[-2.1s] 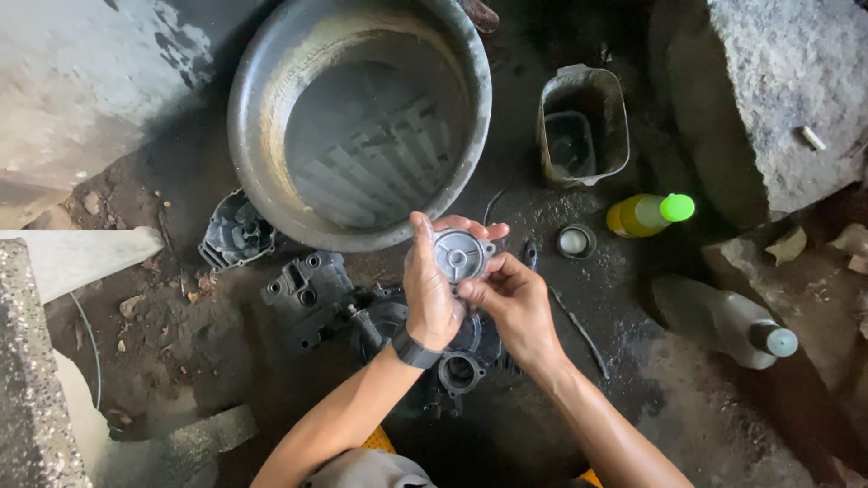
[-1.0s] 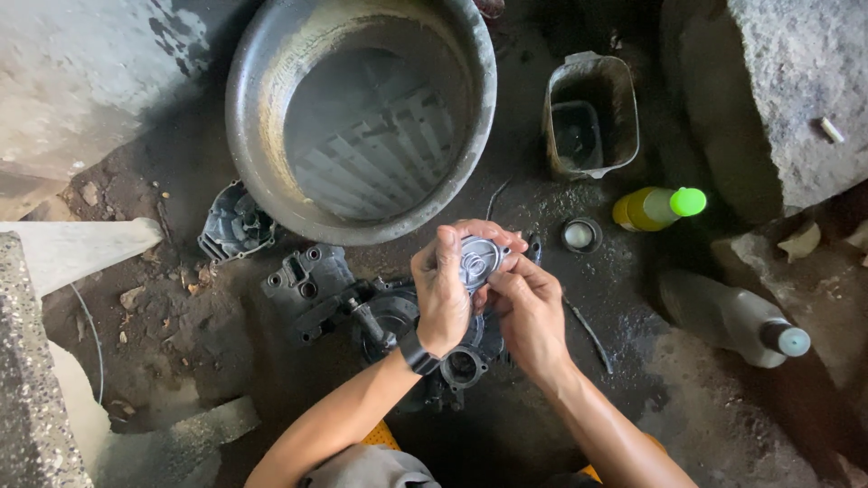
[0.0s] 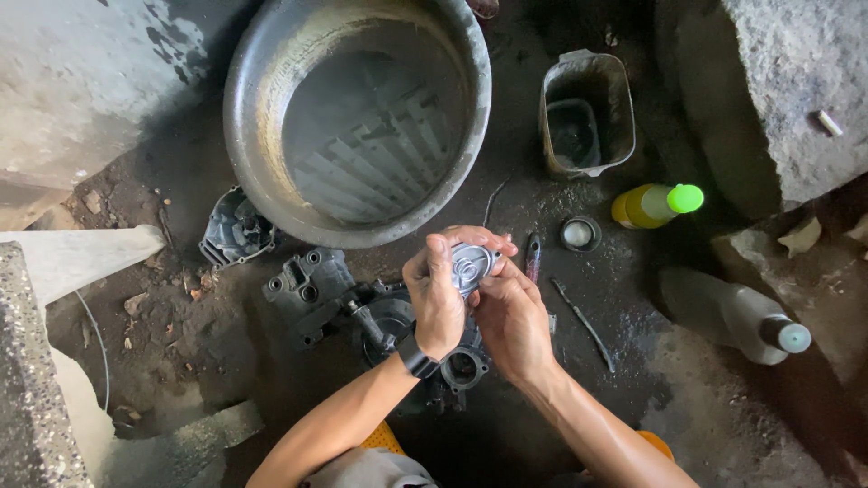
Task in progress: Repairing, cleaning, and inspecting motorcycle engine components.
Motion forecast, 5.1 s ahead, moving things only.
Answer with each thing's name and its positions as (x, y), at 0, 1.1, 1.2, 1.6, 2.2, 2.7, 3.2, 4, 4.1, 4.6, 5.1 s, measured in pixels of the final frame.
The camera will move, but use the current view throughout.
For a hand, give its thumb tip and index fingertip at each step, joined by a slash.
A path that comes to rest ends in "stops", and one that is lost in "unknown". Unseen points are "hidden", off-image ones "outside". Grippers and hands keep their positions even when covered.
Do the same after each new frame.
round silver oil filter cover: (469, 267) (509, 250) (511, 250) (506, 242) (488, 248) (421, 240) (418, 252) (436, 265) (439, 266) (451, 270) (457, 270)
thin metal pick: hidden hidden hidden hidden (496, 289) (496, 289) (490, 294) (476, 309) (474, 309) (473, 306) (467, 301)
left hand: (430, 241)/(486, 250) (517, 264)/(515, 220) (516, 266)/(514, 219) (509, 261)/(505, 217) (497, 240)/(511, 218) (372, 214)/(437, 197) (362, 216)/(444, 209) (374, 233)/(470, 224) (377, 235)/(474, 225) (398, 243)/(488, 233) (433, 246)/(499, 252)
right hand: (489, 277)/(483, 268) (533, 239)/(535, 232) (533, 239)/(534, 232) (526, 235)/(530, 231) (518, 250)/(518, 240) (480, 258)/(484, 260) (500, 228)/(510, 219) (511, 326)/(499, 303) (511, 325)/(496, 304) (511, 323)/(495, 302) (517, 336)/(493, 303)

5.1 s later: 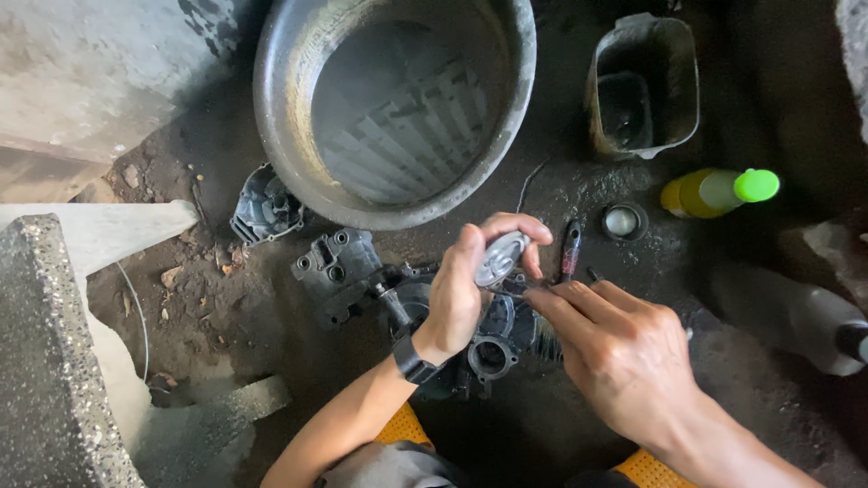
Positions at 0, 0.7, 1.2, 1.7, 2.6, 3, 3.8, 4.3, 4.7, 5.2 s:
round silver oil filter cover: (499, 259) (490, 253) (499, 259) (505, 262) (488, 253) (490, 257) (511, 273) (505, 275) (505, 275) (493, 280)
thin metal pick: (507, 293) (503, 295) (507, 302) (509, 301) (502, 294) (502, 293) (503, 306) (504, 308) (506, 309) (513, 310)
left hand: (474, 232)/(546, 242) (445, 215)/(524, 218) (460, 222)/(541, 233) (477, 225)/(550, 240) (448, 215)/(519, 224) (434, 212)/(522, 225) (470, 234)/(540, 247) (469, 229)/(535, 252) (469, 229)/(532, 254) (443, 264)/(527, 251)
right hand: (560, 333)/(535, 297) (533, 315)/(527, 297) (542, 322)/(527, 298) (548, 324)/(526, 297) (536, 315)/(526, 298) (545, 323)/(524, 290) (544, 333)/(523, 307) (539, 337)/(518, 310) (538, 332)/(521, 308) (546, 343)/(530, 313)

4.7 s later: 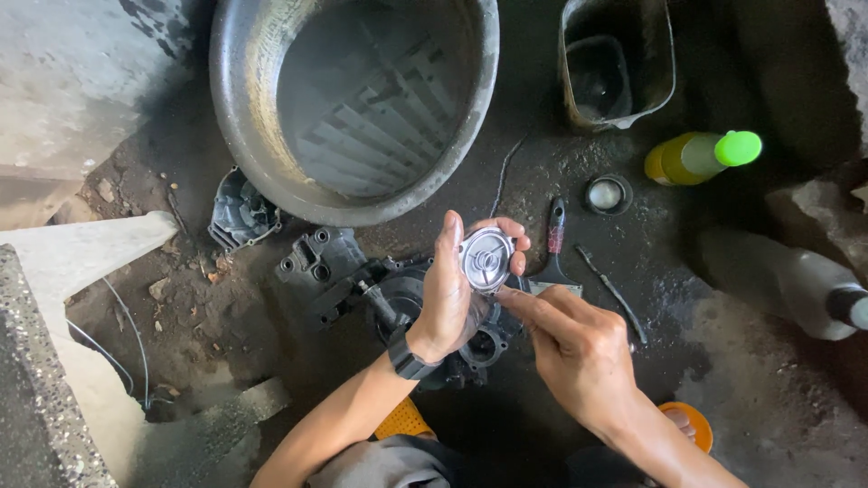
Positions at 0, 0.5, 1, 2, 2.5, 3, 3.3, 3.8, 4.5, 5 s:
round silver oil filter cover: (487, 259) (463, 270) (474, 279) (495, 283) (477, 262) (493, 268) (486, 260) (479, 256) (485, 256) (508, 261)
left hand: (445, 215)/(515, 233) (407, 258)/(500, 235) (427, 278)/(512, 244) (460, 257)/(537, 262) (440, 246)/(501, 225) (446, 216)/(529, 242) (443, 213)/(514, 224) (452, 231)/(501, 214) (461, 231)/(505, 215) (462, 222)/(528, 218)
right hand: (525, 315)/(505, 293) (534, 326)/(514, 297) (530, 331)/(514, 306) (558, 350)/(510, 304) (539, 348)/(505, 296) (549, 320)/(505, 291) (540, 316)/(502, 284) (530, 324)/(505, 286) (530, 321)/(507, 284) (528, 294)/(515, 278)

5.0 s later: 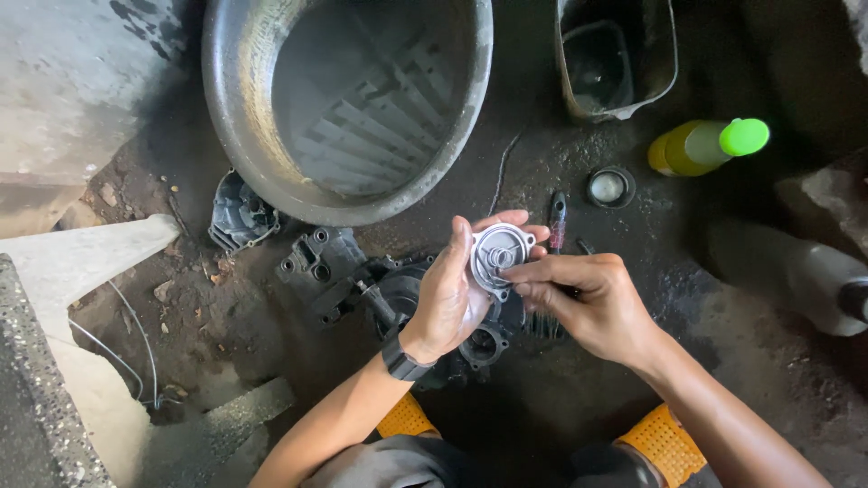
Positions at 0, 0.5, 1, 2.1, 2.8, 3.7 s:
round silver oil filter cover: (499, 258) (508, 249) (495, 242) hidden (539, 220) (539, 220)
thin black rubber O-ring: hidden (512, 267) (604, 225) (614, 257) (631, 225) (396, 114)
left hand: (451, 218)/(521, 213) (473, 234)/(522, 204) (448, 214)/(505, 195) (557, 211)/(565, 184) (552, 220)/(558, 219) (386, 104)/(393, 100)
right hand: (521, 290)/(508, 274) (516, 291)/(516, 275) (594, 242)/(593, 247) (637, 268)/(631, 269) (629, 230)/(632, 224) (401, 98)/(404, 75)

